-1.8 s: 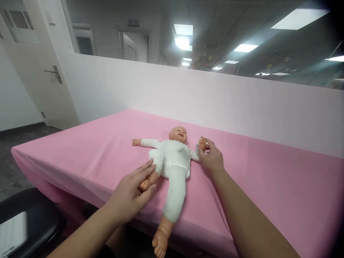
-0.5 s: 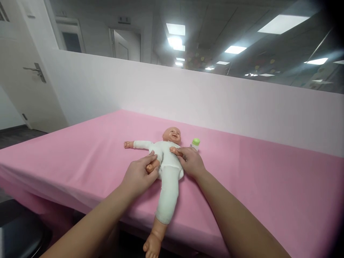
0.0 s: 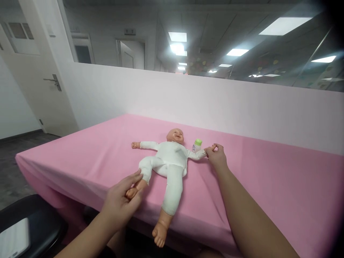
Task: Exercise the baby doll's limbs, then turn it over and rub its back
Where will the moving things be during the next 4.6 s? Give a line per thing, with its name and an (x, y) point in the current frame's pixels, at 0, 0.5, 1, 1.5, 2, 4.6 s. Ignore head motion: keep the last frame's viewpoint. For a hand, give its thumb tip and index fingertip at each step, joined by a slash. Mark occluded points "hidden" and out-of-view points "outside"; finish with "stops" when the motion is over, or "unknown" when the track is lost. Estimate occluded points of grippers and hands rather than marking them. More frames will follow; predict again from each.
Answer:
left hand: (139, 189)/(142, 175) (135, 194)/(138, 180) (156, 164)/(158, 153) (157, 163)/(159, 153) (136, 207)/(135, 185) (165, 149)/(175, 144)

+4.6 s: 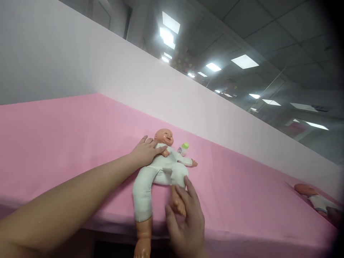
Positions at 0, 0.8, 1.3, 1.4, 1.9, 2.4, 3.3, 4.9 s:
baby doll with white cloth body: (163, 161) (157, 162) (160, 165) (159, 165) (160, 167) (158, 165) (160, 165) (161, 166)
left hand: (156, 152)/(166, 147) (149, 139)/(149, 134) unknown
right hand: (169, 206)/(174, 186) (173, 184)/(177, 177) (165, 247)/(170, 234) (168, 244)/(172, 231) (175, 180)/(178, 170) (174, 180)/(178, 173) (180, 207)/(186, 198) (173, 233)/(177, 221)

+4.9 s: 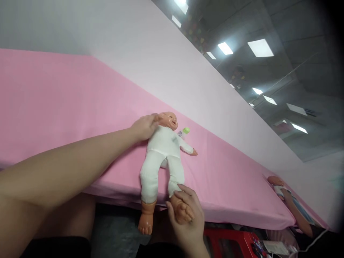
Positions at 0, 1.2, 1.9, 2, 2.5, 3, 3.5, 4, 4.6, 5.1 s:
right hand: (171, 202)/(176, 193) (173, 184)/(179, 174) (183, 180)/(189, 168) (181, 171)/(187, 159) (171, 153)/(176, 145) (179, 204)/(185, 191) (179, 195)/(186, 181) (169, 153)/(171, 145) (184, 174)/(191, 165) (170, 207)/(175, 195)

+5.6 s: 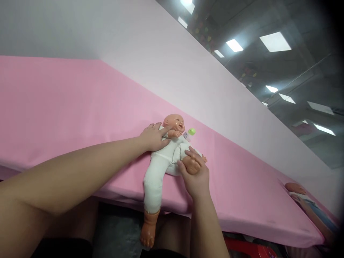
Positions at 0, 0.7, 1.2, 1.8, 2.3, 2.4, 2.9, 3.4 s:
left hand: (170, 139)/(172, 126) (160, 124)/(156, 125) (140, 113)/(136, 105) (140, 119)/(139, 117) (172, 144)/(171, 135) (171, 143)/(169, 134) (170, 137)/(167, 129) (170, 138)/(165, 129)
right hand: (180, 162)/(185, 153) (183, 179)/(190, 169) unknown

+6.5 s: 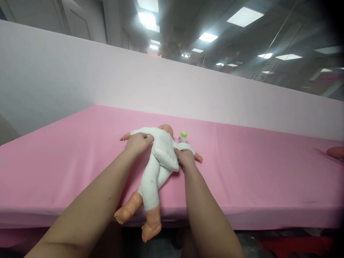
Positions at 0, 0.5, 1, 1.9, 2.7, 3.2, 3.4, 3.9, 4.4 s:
baby doll with white cloth body: (163, 150) (162, 150) (156, 148) (159, 143) (163, 146) stops
left hand: (151, 137)/(149, 143) (162, 159)/(162, 142) (152, 168)/(154, 142) (157, 160)/(158, 161) (154, 152)/(154, 156) (157, 156)/(156, 160) (158, 154)/(156, 159) (160, 155)/(161, 154) (157, 150)/(158, 145)
right hand: (173, 148)/(176, 150) (169, 146)/(169, 151) (152, 173)/(163, 143) (163, 156)/(166, 160) (167, 152)/(167, 155) (163, 158)/(168, 163) (163, 159)/(168, 162) (164, 154)/(167, 159) (167, 149)/(165, 150)

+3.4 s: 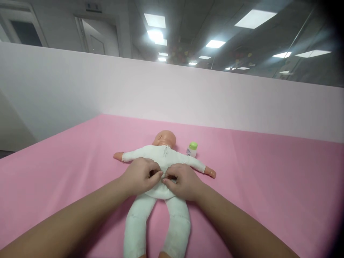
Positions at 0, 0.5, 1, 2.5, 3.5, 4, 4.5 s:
baby doll with white cloth body: (162, 170) (162, 170) (162, 170) (162, 170) (162, 170) (158, 176) (156, 209)
left hand: (160, 173)/(158, 178) (163, 173)/(164, 172) (160, 167)/(160, 160) (161, 159)/(160, 161) (164, 164)/(164, 152) (149, 154)/(143, 163) (160, 177)/(159, 163)
right hand: (166, 179)/(172, 184) (168, 172)/(171, 179) (172, 165)/(169, 167) (169, 163)/(168, 163) (168, 163)/(170, 154) (174, 162)/(177, 152) (168, 169)/(170, 157)

